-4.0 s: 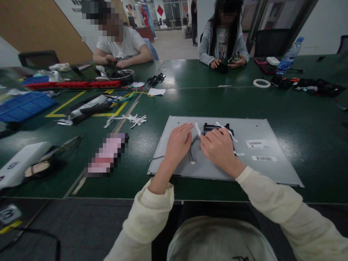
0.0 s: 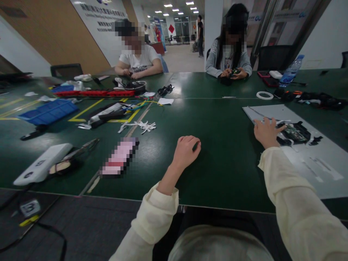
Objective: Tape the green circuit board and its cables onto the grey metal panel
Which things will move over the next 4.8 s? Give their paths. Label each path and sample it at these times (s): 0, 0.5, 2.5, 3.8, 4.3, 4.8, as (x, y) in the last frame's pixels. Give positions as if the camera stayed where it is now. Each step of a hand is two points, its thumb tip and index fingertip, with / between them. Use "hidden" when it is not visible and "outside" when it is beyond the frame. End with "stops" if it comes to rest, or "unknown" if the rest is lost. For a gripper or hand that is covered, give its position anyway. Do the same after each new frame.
green circuit board on black bracket with cables: (294, 133) (296, 131) (290, 123) (219, 142) (216, 143) (217, 144)
white tape strip: (281, 123) hidden hidden (287, 116) stops
white tape strip: hidden hidden (298, 122) (228, 130) (224, 134) (225, 137)
left hand: (199, 144)/(201, 144) (199, 144)/(201, 144) (194, 126)/(196, 127) (197, 123)/(197, 121) (206, 134)/(207, 128) (207, 135)/(208, 128)
right hand: (257, 125)/(255, 121) (261, 125)/(261, 122) (300, 125)/(304, 126) (229, 134)/(225, 131) (261, 114)/(259, 113) (293, 105)/(293, 104)

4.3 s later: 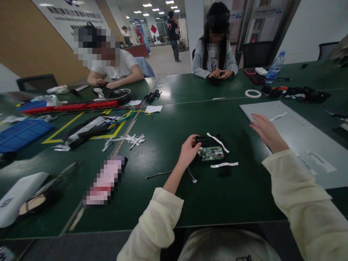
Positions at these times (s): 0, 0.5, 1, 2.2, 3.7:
white tape strip: (278, 117) (278, 117) (273, 111) (195, 163) (191, 164)
left hand: (200, 144)/(201, 137) (201, 145)/(202, 137) (205, 145)/(204, 137) (205, 148)/(209, 143) (211, 166)/(210, 139)
right hand: (253, 116)/(251, 115) (282, 104)/(282, 102) (268, 103)/(266, 103) (196, 165)/(190, 161) (257, 131)/(261, 125)

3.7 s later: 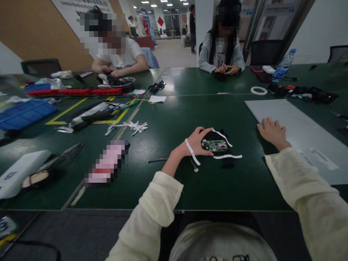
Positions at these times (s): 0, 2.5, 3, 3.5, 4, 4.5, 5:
grey metal panel: (300, 136) hidden (230, 152) (221, 149) stops
green circuit board on black bracket with cables: (215, 144) (212, 134) (213, 134) (211, 133) (219, 141) stops
white tape strip: (192, 152) (185, 148) (185, 148) (186, 147) (197, 152) stops
white tape strip: (222, 136) (221, 122) (223, 123) (221, 123) (226, 134) stops
white tape strip: (228, 157) (229, 146) (230, 146) (228, 144) (232, 154) stops
left hand: (212, 155)/(212, 129) (211, 147)/(207, 116) (212, 147)/(209, 116) (211, 146)/(207, 116) (218, 154)/(215, 126) stops

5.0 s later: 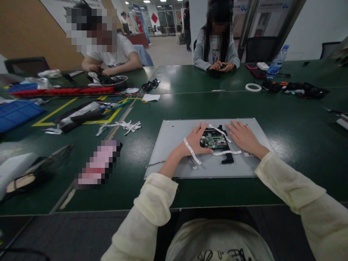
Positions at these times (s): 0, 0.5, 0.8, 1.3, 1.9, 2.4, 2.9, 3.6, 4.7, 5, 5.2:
white tape strip: (192, 152) (193, 151) (193, 151) (209, 146) stops
white tape strip: (220, 132) (222, 133) (222, 133) (226, 133) (225, 131) (224, 130) (221, 129) (222, 129) (223, 124) stops
left hand: (213, 152)/(207, 123) (213, 153)/(207, 122) (214, 153)/(207, 123) (218, 132)/(221, 125) (216, 134)/(218, 127) (215, 134)/(216, 122) stops
right hand: (231, 133)/(227, 125) (231, 133)/(228, 126) (231, 133)/(228, 126) (231, 133)/(228, 126) (233, 130)/(228, 128) (230, 134)/(227, 133) (227, 138)/(226, 134) (226, 135)/(226, 134) (226, 128)/(227, 130) (226, 127)/(224, 125) (225, 128)/(223, 126)

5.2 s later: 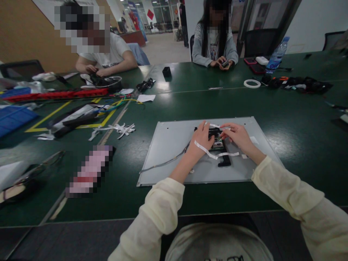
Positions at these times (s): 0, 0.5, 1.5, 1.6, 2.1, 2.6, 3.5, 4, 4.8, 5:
white tape strip: (205, 150) (206, 150) (206, 151) (206, 152) (206, 152) (206, 151) (207, 159) (208, 161) (196, 157) (197, 159)
white tape strip: (227, 154) (227, 154) (227, 154) (227, 154) (227, 154) (227, 154) (225, 154) (228, 154) (224, 159) (222, 160)
left hand: (212, 136)/(210, 124) (212, 136)/(212, 127) (212, 136)/(214, 129) (212, 136)/(214, 129) (212, 136)/(214, 129) (212, 136)/(213, 128) (221, 152)/(220, 162) (220, 156)/(217, 165) (211, 162)/(205, 168) (210, 164)/(206, 169)
right hand: (222, 130)/(220, 127) (223, 133)/(219, 132) (228, 139)/(226, 133) (228, 139)/(225, 134) (229, 140)/(226, 140) (234, 138)/(231, 140) (231, 151)/(232, 157) (235, 148)/(235, 154) (213, 177)/(205, 177) (214, 175)/(207, 176)

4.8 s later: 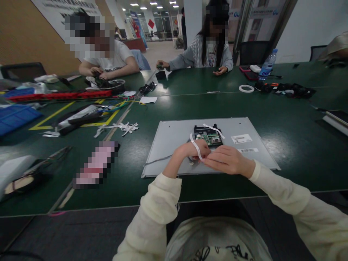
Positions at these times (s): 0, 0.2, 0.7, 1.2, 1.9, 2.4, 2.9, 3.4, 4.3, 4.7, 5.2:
white tape strip: (196, 147) (197, 149) (192, 128) (191, 140) (192, 135) (189, 134) (186, 142) (187, 143) stops
left hand: (210, 155)/(204, 159) (208, 156)/(205, 161) (184, 121)/(185, 131) (190, 133)/(192, 137) (186, 144)/(187, 143) (182, 141)/(186, 140) (183, 135)/(186, 136) (185, 139)/(188, 139) (188, 140)/(182, 138) (189, 136)/(182, 138) (187, 131)/(183, 135)
right hand: (210, 164)/(204, 164) (211, 162)/(206, 163) (207, 142)/(200, 141) (198, 148)/(195, 149) (199, 140)/(196, 138) (197, 142)/(193, 141) (193, 151)/(189, 151) (191, 156)/(189, 155) (192, 164)/(192, 161) stops

